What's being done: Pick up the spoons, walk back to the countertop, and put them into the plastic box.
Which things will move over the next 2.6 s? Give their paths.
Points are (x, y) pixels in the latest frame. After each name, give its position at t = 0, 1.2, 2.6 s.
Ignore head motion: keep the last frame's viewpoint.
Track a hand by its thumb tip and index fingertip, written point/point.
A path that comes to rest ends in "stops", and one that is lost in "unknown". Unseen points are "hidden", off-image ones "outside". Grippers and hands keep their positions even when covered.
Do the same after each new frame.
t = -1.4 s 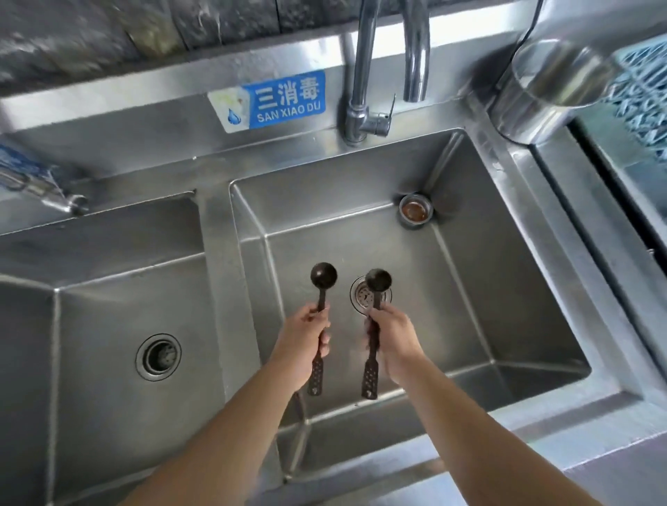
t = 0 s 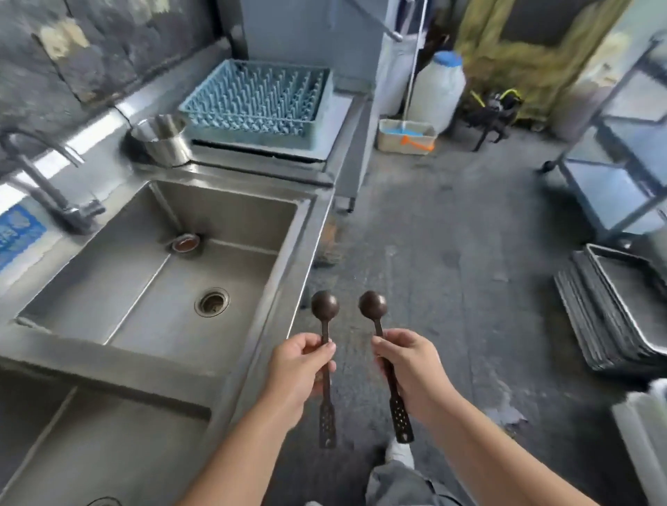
dark brown long-handled spoon: (326, 370) outside outside
dark brown long-handled spoon: (388, 367) outside outside
left hand: (333, 344)/(332, 347) outside outside
right hand: (369, 342)/(370, 346) outside outside

